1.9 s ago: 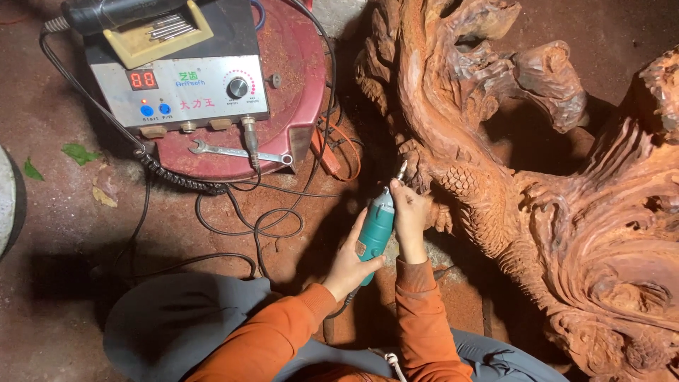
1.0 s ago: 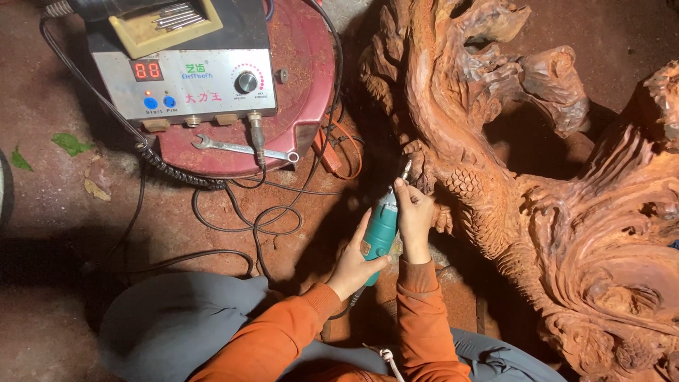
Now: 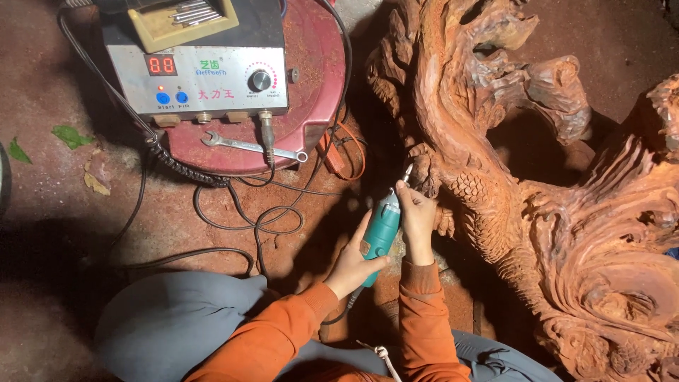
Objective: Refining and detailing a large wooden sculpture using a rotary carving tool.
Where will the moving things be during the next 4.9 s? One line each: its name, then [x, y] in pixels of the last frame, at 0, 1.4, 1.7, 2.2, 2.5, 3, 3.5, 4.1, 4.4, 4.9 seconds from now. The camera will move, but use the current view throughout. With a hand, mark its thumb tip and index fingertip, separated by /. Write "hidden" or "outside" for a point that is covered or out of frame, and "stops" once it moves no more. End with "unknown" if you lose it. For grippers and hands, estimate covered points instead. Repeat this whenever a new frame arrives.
teal rotary carving tool: [383, 227] [375, 222] [373, 223] [359, 198] [363, 194] [361, 190] stops
left hand: [399, 259]/[377, 207] [381, 252]/[374, 202] [380, 252]/[369, 204] [348, 230]/[368, 176] [355, 225]/[370, 171] [358, 224]/[368, 171] [358, 226]/[364, 173] [358, 226]/[364, 175] [359, 225]/[364, 174] [353, 223]/[361, 171]
right hand: [399, 185]/[397, 205] [403, 178]/[397, 197] [399, 180]/[392, 203] [408, 174]/[393, 164] [411, 167]/[395, 160] [408, 163]/[396, 158] [404, 162]/[393, 159] [401, 162]/[386, 165] [399, 163]/[387, 164] [400, 161]/[389, 158]

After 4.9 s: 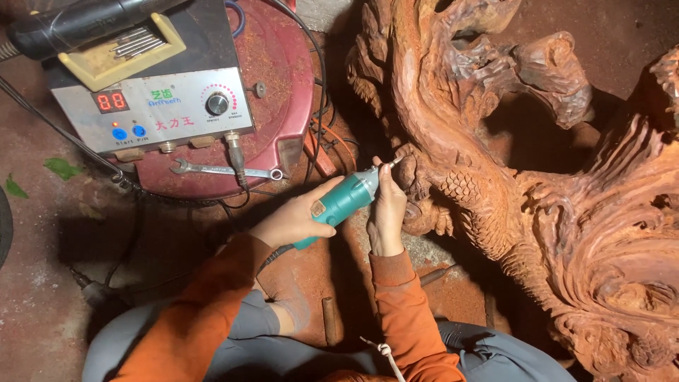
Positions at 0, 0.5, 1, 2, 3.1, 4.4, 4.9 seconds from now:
teal rotary carving tool: [345, 199] [349, 189] [348, 194] [363, 242] [386, 246] [390, 240] [385, 235]
left hand: [340, 236]/[346, 180] [335, 221]/[353, 168] [339, 228]/[353, 173] [372, 280]/[358, 224] [402, 273]/[382, 231] [402, 271]/[392, 240] [401, 264]/[375, 225]
right hand: [386, 165]/[377, 162] [397, 162]/[382, 156] [396, 165]/[383, 160] [388, 204]/[380, 216] [394, 195]/[399, 219] [396, 191]/[398, 202] [397, 185]/[397, 199]

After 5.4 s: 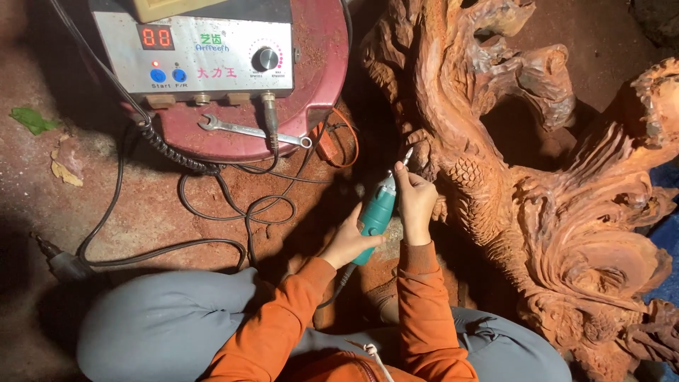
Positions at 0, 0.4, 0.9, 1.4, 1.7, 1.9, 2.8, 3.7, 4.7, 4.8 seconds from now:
left hand: [393, 242]/[371, 201] [386, 241]/[366, 199] [383, 237]/[368, 195] [369, 239]/[363, 192] [368, 238]/[361, 192] [369, 238]/[361, 193] [374, 243]/[366, 193] [373, 246]/[363, 196] [382, 246]/[362, 201] [380, 246]/[360, 202]

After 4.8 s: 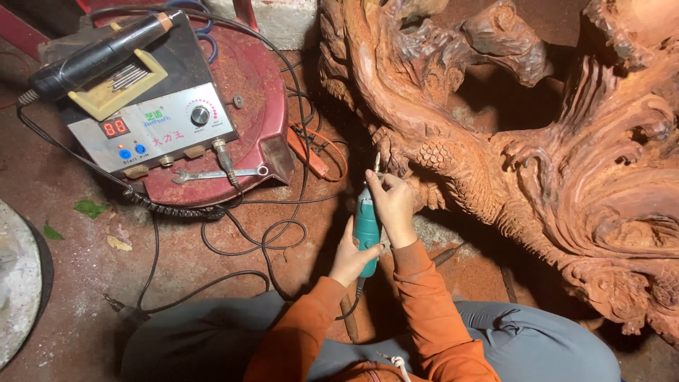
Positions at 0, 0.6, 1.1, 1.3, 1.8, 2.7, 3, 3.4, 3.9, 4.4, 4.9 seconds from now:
teal rotary carving tool: [367, 227] [365, 229] [366, 228] [362, 227] [348, 231] [375, 235] [379, 233] [376, 234] [375, 235] [371, 236] [370, 237]
left hand: [386, 249]/[360, 212] [381, 248]/[359, 213] [379, 247]/[359, 215] [376, 248]/[353, 211] [355, 260]/[344, 213] [391, 261]/[360, 221] [392, 256]/[363, 220] [389, 256]/[359, 221] [387, 256]/[359, 220] [381, 260]/[354, 224] [375, 260]/[348, 222]
right hand: [367, 174]/[378, 198] [363, 174]/[376, 197] [366, 174]/[379, 199] [364, 175]/[374, 198] [363, 176]/[357, 198] [383, 181]/[372, 196] [385, 180]/[372, 192] [382, 180]/[370, 193] stops

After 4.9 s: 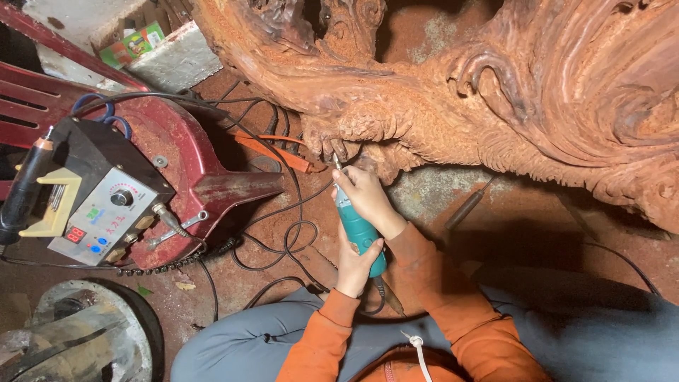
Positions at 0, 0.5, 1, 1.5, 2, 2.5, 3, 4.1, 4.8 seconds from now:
teal rotary carving tool: [360, 226] [359, 228] [357, 226] [356, 226] [356, 223] [355, 226] [357, 222] [371, 236] [383, 230]
left hand: [381, 242]/[345, 213] [384, 244]/[348, 215] [383, 240]/[348, 211] [381, 241]/[346, 212] [382, 238]/[345, 208] [382, 238]/[346, 210] [385, 239]/[347, 208] [394, 267]/[361, 225] [407, 260]/[365, 205]
right hand: [330, 174]/[335, 190] [330, 177]/[337, 193] [332, 178]/[338, 188] [333, 178]/[338, 185] [336, 177]/[341, 187] [333, 180]/[340, 186] [335, 174]/[341, 183] [363, 177]/[350, 188] [391, 171]/[375, 181]

